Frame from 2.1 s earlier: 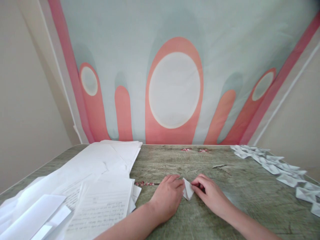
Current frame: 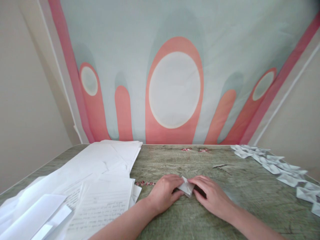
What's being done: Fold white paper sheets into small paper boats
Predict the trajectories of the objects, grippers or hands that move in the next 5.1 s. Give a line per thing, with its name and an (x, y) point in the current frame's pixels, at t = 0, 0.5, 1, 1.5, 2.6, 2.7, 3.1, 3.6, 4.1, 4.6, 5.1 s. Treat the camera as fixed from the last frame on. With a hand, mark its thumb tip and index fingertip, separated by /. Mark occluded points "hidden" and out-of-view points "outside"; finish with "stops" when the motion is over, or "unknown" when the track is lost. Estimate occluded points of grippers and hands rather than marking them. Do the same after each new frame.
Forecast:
left hand: (185, 195)/(188, 186) (181, 188)/(182, 189) (179, 186)/(179, 187) (178, 183)/(178, 186) (185, 192)/(191, 184) (188, 197)/(191, 184) (190, 202)/(191, 185) (192, 203)/(191, 185) (192, 205)/(191, 185) (194, 208)/(191, 185) (192, 209)/(190, 185)
right hand: (197, 189)/(188, 184) (193, 186)/(190, 189) (192, 184)/(194, 189) (191, 183)/(193, 189) (191, 183)/(194, 189) (191, 183)/(194, 189) (191, 183)/(195, 189) stops

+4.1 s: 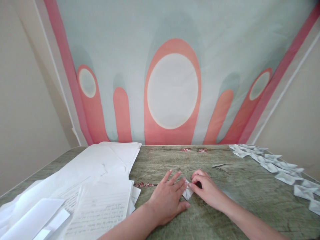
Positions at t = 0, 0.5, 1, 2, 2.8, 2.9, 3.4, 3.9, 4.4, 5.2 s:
left hand: (192, 206)/(190, 186) (193, 209)/(190, 185) (191, 209)/(190, 186) (186, 208)/(181, 186) (175, 195)/(178, 187) (176, 196)/(179, 190) (173, 206)/(180, 188) (192, 208)/(190, 189) stops
right hand: (190, 183)/(195, 188) (191, 183)/(195, 187) (191, 184)/(194, 187) (191, 185)/(187, 183) (190, 185)/(187, 184) (190, 186)/(187, 184) (190, 186)/(187, 184) (193, 187)/(188, 184) (199, 195)/(189, 186) (201, 193)/(192, 188)

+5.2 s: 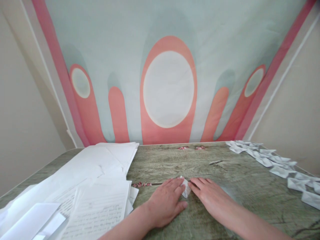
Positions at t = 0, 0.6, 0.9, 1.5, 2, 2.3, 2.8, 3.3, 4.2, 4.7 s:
small folded white paper: (186, 187) (186, 188) (185, 187) (184, 187) (183, 186) (183, 187) (182, 189) (183, 188) (186, 179) (186, 182)
left hand: (188, 205)/(188, 188) (186, 201)/(188, 187) (184, 196)/(187, 186) (185, 200)/(185, 182) (182, 197)/(180, 185) (179, 192)/(179, 187) (176, 191)/(180, 187) (178, 193)/(181, 184) (181, 194)/(186, 187) (176, 184)/(182, 185)
right hand: (198, 190)/(190, 186) (196, 189)/(189, 187) (197, 188)/(190, 187) (196, 189)/(189, 187) (196, 189)/(190, 187) (196, 188)/(190, 188) (190, 189)/(185, 187) (192, 188)/(186, 186) (186, 190)/(185, 178) (190, 184)/(189, 180)

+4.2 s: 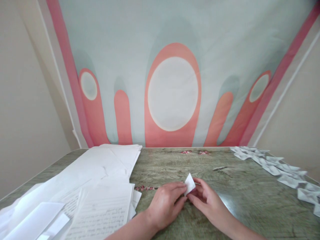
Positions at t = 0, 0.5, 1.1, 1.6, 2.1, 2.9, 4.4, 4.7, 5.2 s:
small folded white paper: (190, 185) (189, 187) (188, 189) (187, 194) (187, 196) (186, 193) (188, 191) stops
left hand: (184, 199)/(190, 192) (180, 190)/(185, 190) (182, 192)/(185, 193) (180, 196)/(184, 195) (179, 198)/(182, 202) (182, 194)/(181, 197) (183, 202)/(188, 194) (190, 208)/(190, 191) (193, 215)/(193, 195)
right hand: (190, 196)/(189, 183) (194, 190)/(193, 186) (196, 190)/(195, 194) (196, 195)/(192, 198) (195, 203)/(193, 205) (192, 194)/(195, 203) (193, 193)/(192, 192) (193, 193)/(189, 191) (193, 191)/(190, 190)

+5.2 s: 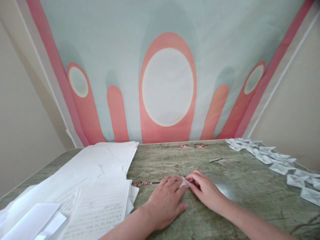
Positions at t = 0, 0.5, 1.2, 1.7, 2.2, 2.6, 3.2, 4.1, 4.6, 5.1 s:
left hand: (189, 206)/(189, 187) (189, 207)/(189, 188) (186, 203)/(188, 189) (188, 206)/(187, 187) (189, 204)/(186, 184) (187, 200)/(182, 185) (186, 196)/(185, 185) (184, 195)/(184, 189) (182, 192)/(185, 190) (182, 191)/(184, 187)
right hand: (189, 183)/(187, 183) (192, 181)/(192, 168) (193, 187)/(181, 183) (195, 187)/(181, 183) (195, 187)/(181, 184) (195, 187)/(182, 183) (192, 191)/(181, 185) (193, 185)/(183, 181) (191, 185)/(185, 175) (190, 184)/(185, 182)

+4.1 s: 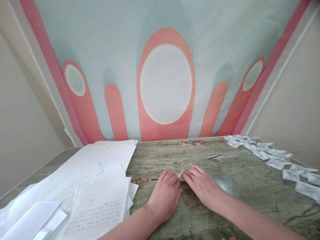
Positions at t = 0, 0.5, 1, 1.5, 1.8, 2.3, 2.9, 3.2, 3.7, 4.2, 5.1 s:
small folded white paper: (181, 177) (184, 177) (181, 178) (183, 184) (181, 184) (180, 183) (181, 179) (183, 181) (185, 184) (184, 183) (181, 186)
left hand: (182, 191)/(183, 185) (180, 188)/(183, 186) (180, 187)/(182, 183) (181, 188)/(182, 183) (181, 189)/(182, 178) (177, 183)/(182, 173) (177, 178)/(176, 173) (179, 181)/(178, 178) (186, 196)/(181, 184) (179, 192)/(180, 177) (175, 185)/(182, 183)
right hand: (191, 181)/(181, 177) (189, 181)/(184, 171) (188, 180)/(184, 179) (188, 182)/(182, 179) (187, 183)/(181, 177) (187, 184)/(183, 173) (186, 183)/(184, 186) (186, 183)/(183, 185) (190, 187)/(182, 183) (190, 186)/(182, 182) (186, 183)/(179, 180)

